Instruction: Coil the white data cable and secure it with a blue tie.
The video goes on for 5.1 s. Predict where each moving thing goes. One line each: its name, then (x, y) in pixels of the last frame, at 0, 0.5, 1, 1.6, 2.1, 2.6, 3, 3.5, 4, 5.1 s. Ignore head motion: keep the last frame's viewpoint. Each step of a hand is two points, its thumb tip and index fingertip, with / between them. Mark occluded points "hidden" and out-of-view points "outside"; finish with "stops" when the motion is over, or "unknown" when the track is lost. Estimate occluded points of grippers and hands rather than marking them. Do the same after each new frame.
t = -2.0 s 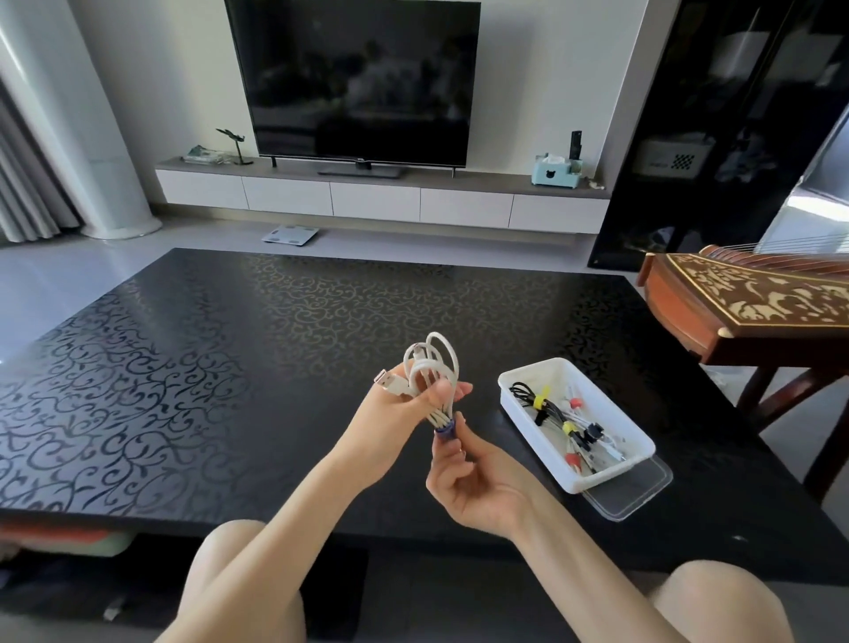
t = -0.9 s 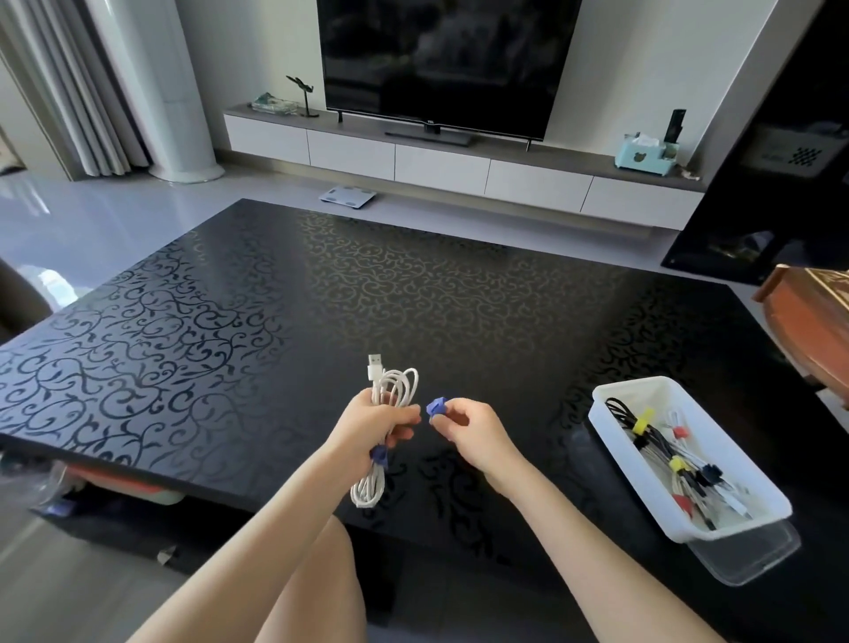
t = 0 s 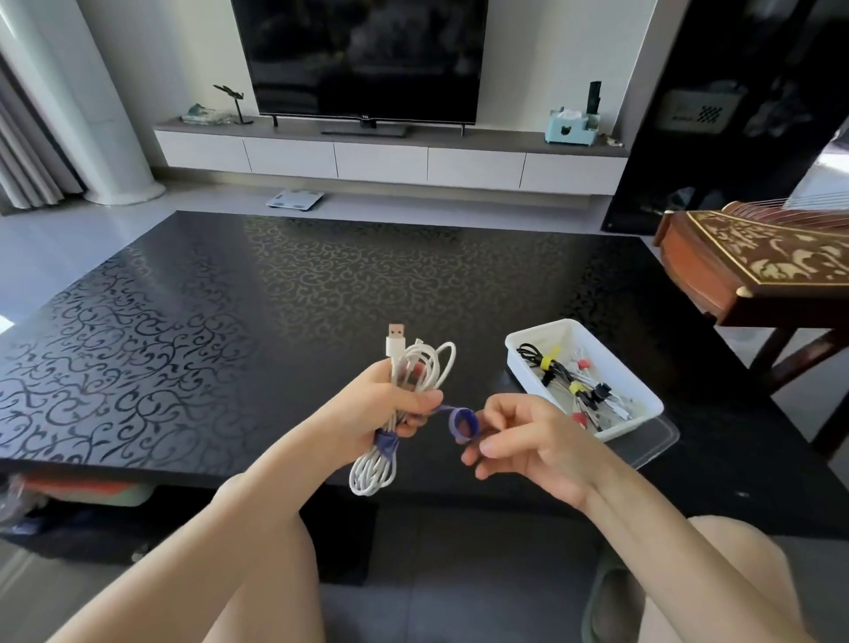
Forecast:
coiled white data cable: (399, 414) (429, 417) (438, 407) (434, 427) (426, 414) (463, 389) (464, 415) (449, 390) (464, 385) (438, 382)
blue cable tie: (462, 423) (468, 432) (496, 397) (502, 416) (536, 393) (513, 403) (522, 388) (568, 387) (509, 383) (516, 361)
left hand: (442, 404)/(424, 396) (470, 396)/(454, 398) (467, 371)/(456, 375) (471, 387)/(458, 390) (463, 384)/(465, 387) (475, 407)/(459, 422) (464, 391)/(458, 430) (439, 364)/(452, 408) (513, 386)/(503, 373) (478, 359)/(465, 365)
right hand: (476, 452)/(500, 434) (467, 404)/(451, 434) (482, 403)/(496, 395) (513, 401)/(505, 393) (523, 384)/(518, 397) (458, 385)/(462, 345) (470, 373)/(470, 373) (530, 371)/(522, 395) (480, 389)/(517, 406) (504, 369)/(498, 389)

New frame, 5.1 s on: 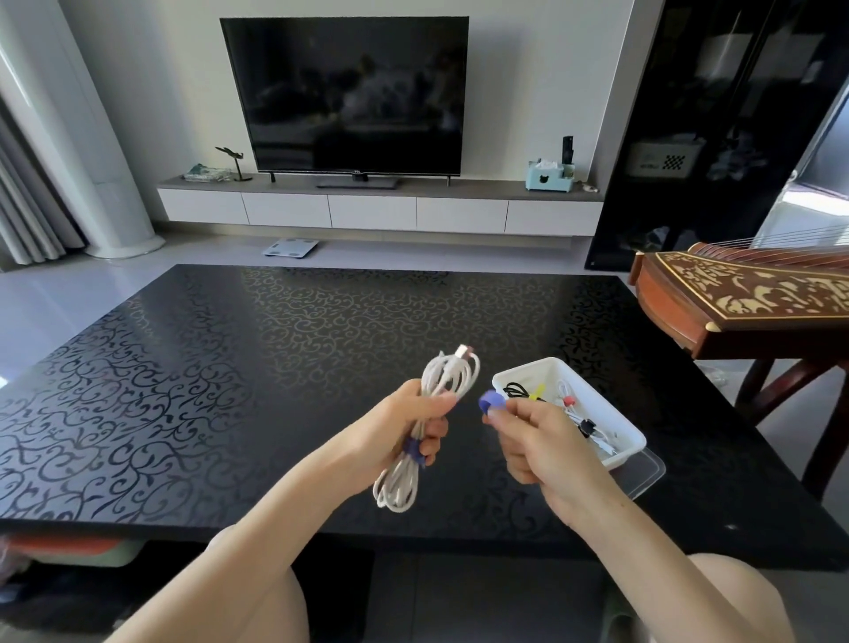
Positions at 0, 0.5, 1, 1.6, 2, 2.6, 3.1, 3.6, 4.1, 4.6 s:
coiled white data cable: (423, 424) (454, 440) (463, 428) (448, 400) (461, 424) (475, 431) (487, 433) (500, 462) (501, 473) (513, 488)
blue cable tie: (492, 402) (465, 384) (484, 376) (473, 416) (477, 411) (495, 414) (506, 420) (513, 427) (539, 425) (535, 432)
left hand: (459, 401)/(448, 407) (461, 393)/(463, 419) (471, 377)/(481, 398) (436, 358)/(444, 377) (465, 390)/(485, 385) (477, 396)/(485, 423) (493, 417)/(497, 434) (501, 448)/(491, 468) (517, 431)/(524, 452) (530, 464)/(535, 481)
right hand: (486, 409)/(481, 429) (485, 407)/(469, 410) (478, 395)/(473, 416) (491, 414)/(475, 431) (480, 398)/(481, 410) (505, 395)/(493, 380) (522, 388)/(512, 397) (529, 391)/(522, 412) (553, 379)/(544, 398) (545, 395)/(539, 409)

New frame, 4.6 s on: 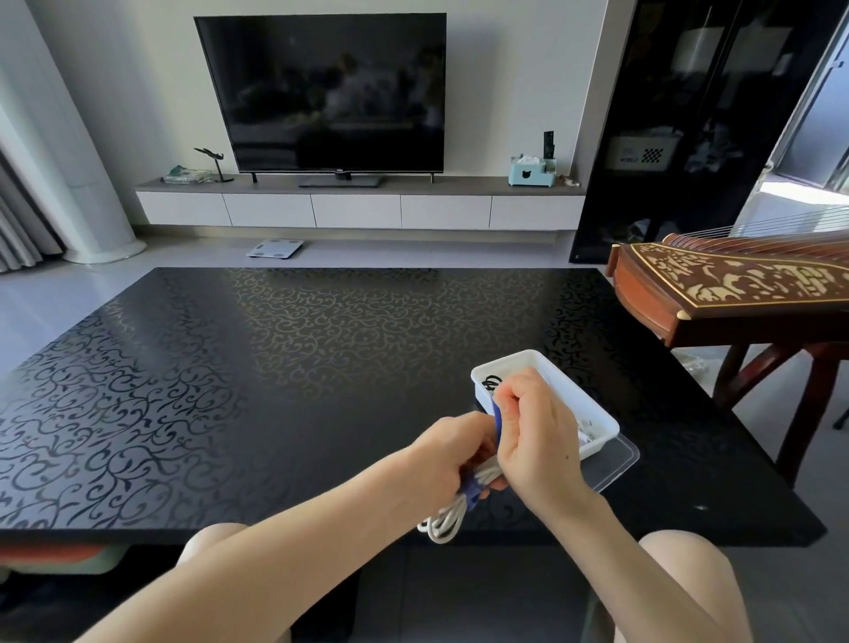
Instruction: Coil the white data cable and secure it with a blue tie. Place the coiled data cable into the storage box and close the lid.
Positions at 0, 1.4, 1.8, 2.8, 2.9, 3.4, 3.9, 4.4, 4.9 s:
coiled white data cable: (480, 476) (478, 411) (482, 399) (533, 392) (523, 400) (442, 407) (414, 444) stops
blue cable tie: (497, 420) (500, 405) (499, 388) (522, 377) (509, 388) (437, 401) (407, 429) stops
white plastic storage box: (557, 408) (557, 408) (557, 408) (540, 407) (538, 407) (474, 415) (444, 443) stops
clear plastic lid: (610, 461) (610, 461) (610, 461) (610, 461) (610, 461) (610, 461) (550, 417) (563, 409) (441, 417)
left hand: (498, 452)/(500, 469) (493, 390)/(512, 421) (489, 380)/(489, 398) (500, 413)/(507, 419) (502, 410)/(510, 413) (429, 414)/(440, 418) (425, 428)/(412, 405) (439, 432)/(441, 404) (398, 410)/(396, 434)
right hand: (508, 384)/(501, 398) (549, 436)/(534, 441) (498, 401)/(498, 416) (506, 385)/(511, 368) (507, 402)/(504, 377) (439, 416)/(447, 421) (529, 427)/(539, 413) (559, 434)/(573, 425) (500, 406)/(484, 419)

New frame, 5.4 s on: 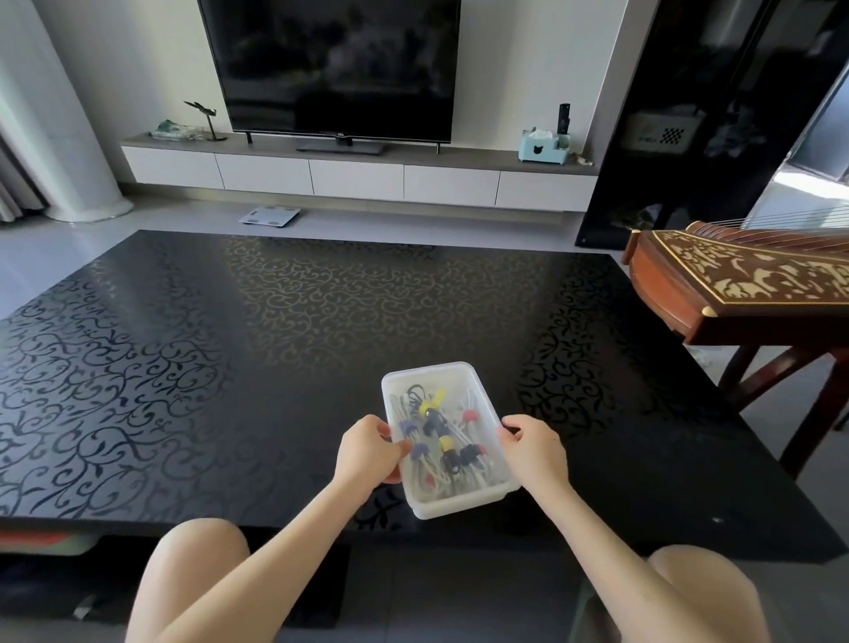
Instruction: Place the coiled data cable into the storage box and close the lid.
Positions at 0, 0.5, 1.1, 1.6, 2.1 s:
white plastic storage box: (447, 439) (439, 432) (140, 472) outside outside
clear plastic lid: (447, 434) (439, 439) outside outside outside
left hand: (405, 438)/(395, 436) (401, 434)/(393, 443) (44, 561)/(99, 538) outside outside
right hand: (502, 427)/(498, 428) (501, 423)/(493, 433) (265, 416)/(253, 423) outside (193, 529)/(208, 466)

